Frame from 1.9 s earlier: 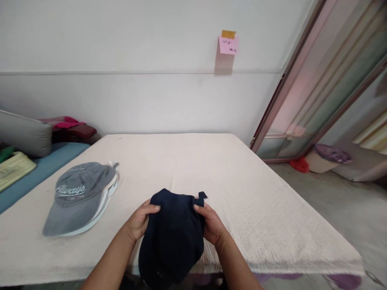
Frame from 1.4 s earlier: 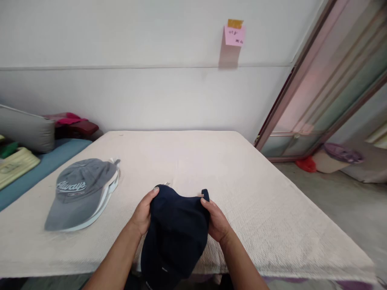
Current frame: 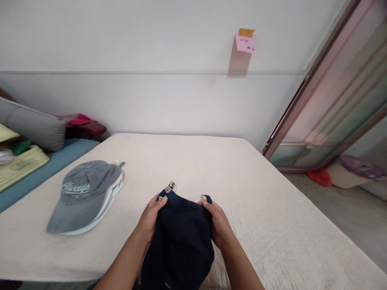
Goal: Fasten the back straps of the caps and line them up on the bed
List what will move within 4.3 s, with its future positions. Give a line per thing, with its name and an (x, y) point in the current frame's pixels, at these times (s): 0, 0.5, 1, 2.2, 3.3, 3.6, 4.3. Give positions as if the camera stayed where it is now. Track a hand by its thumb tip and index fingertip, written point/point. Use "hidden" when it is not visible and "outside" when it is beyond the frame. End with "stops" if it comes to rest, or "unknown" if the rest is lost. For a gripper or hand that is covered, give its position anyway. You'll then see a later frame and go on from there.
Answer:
navy blue baseball cap: (180, 242) (181, 242) (178, 245) (183, 255) (182, 257) stops
left hand: (168, 197)/(171, 194) (168, 195)/(171, 196) (166, 193)/(179, 206) (179, 219)/(182, 206) (184, 206)/(185, 210) (181, 208)/(183, 205) (179, 208)/(181, 207)
right hand: (203, 200)/(201, 205) (205, 200)/(201, 204) (192, 214)/(191, 212) (194, 210)/(194, 211) (184, 202)/(188, 204) (194, 196)/(191, 201) (195, 205)/(198, 212)

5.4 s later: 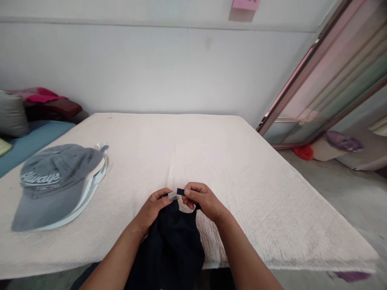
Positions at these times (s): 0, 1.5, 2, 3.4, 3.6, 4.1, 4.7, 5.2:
left hand: (173, 196)/(174, 193) (173, 198)/(175, 199) (176, 201)/(175, 199) (172, 194)/(173, 196) (173, 197)/(174, 197) (177, 200)/(175, 197) (173, 199)/(173, 197) (174, 203)/(173, 201)
right hand: (185, 191)/(187, 200) (182, 196)/(184, 203) (181, 198)/(184, 203) (185, 194)/(183, 192) (183, 195)/(183, 192) (180, 197)/(181, 195) (181, 197)/(182, 194) (183, 197)/(183, 197)

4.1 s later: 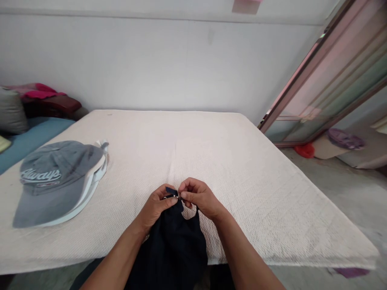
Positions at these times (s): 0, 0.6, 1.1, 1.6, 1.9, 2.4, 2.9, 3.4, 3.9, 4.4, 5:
left hand: (178, 198)/(176, 195) (174, 197)/(174, 194) (175, 200)/(174, 198) (178, 205)/(175, 202) (178, 202)/(168, 201) (178, 202)/(175, 201) (172, 196)/(173, 196) (174, 200)/(170, 200) (173, 196)/(173, 204) stops
right hand: (181, 195)/(182, 192) (183, 194)/(183, 191) (184, 194)/(184, 194) (182, 201)/(178, 195) (180, 201)/(178, 197) (179, 198)/(178, 196) (182, 197)/(186, 201) (180, 195)/(185, 198) (178, 199)/(185, 200) (176, 199)/(179, 195) (177, 202)/(177, 199)

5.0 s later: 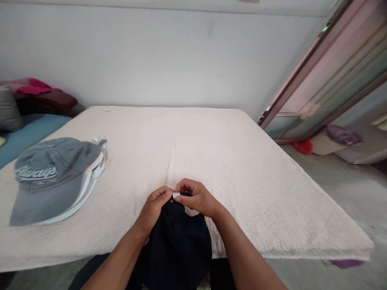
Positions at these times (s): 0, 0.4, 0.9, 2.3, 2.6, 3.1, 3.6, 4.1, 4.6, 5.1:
left hand: (173, 191)/(172, 199) (175, 193)/(170, 204) (171, 191)/(166, 202) (175, 198)/(171, 200) (174, 200)/(168, 203) (175, 202)/(172, 206) (175, 200)/(172, 199) (176, 201)/(170, 201) (175, 197)/(171, 198) (173, 195)/(169, 197)

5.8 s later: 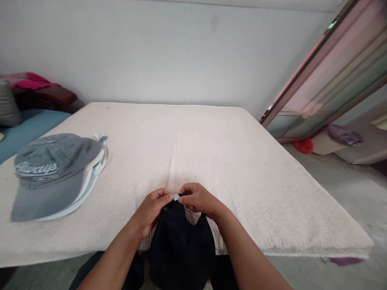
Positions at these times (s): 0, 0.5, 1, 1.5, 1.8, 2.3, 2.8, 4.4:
navy blue baseball cap: (182, 245) (181, 247) (182, 245) (182, 246) (182, 245) (181, 246) (182, 247) (156, 187)
left hand: (176, 195)/(171, 199) (177, 197)/(169, 204) (174, 198)/(176, 202) (179, 202)/(179, 206) (177, 199)/(173, 201) (171, 198)/(166, 205) (169, 201)/(165, 206) (129, 177)/(130, 167)
right hand: (180, 202)/(181, 199) (176, 200)/(183, 202) (177, 198)/(183, 200) (178, 196)/(181, 198) (178, 199)/(176, 194) (173, 199)/(173, 194) (173, 202)/(171, 197) (197, 180)/(189, 190)

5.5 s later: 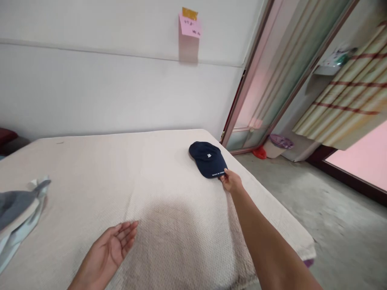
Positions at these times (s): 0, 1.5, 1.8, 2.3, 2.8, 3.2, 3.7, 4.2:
gray "Always" baseball cap: (15, 208) (15, 208) outside (109, 198) (148, 250) (134, 270) (150, 288) outside
left hand: (125, 228)/(130, 222) outside outside (54, 262)/(52, 258) (51, 273)/(89, 261) outside/(88, 255) (118, 254)/(128, 237) (118, 234)/(123, 227)
right hand: (228, 163)/(226, 162) (174, 201)/(176, 200) (174, 202)/(175, 200) (136, 213)/(127, 219) (148, 238)/(146, 223) (148, 252)/(130, 246) (152, 218)/(142, 233) (155, 217)/(155, 223)

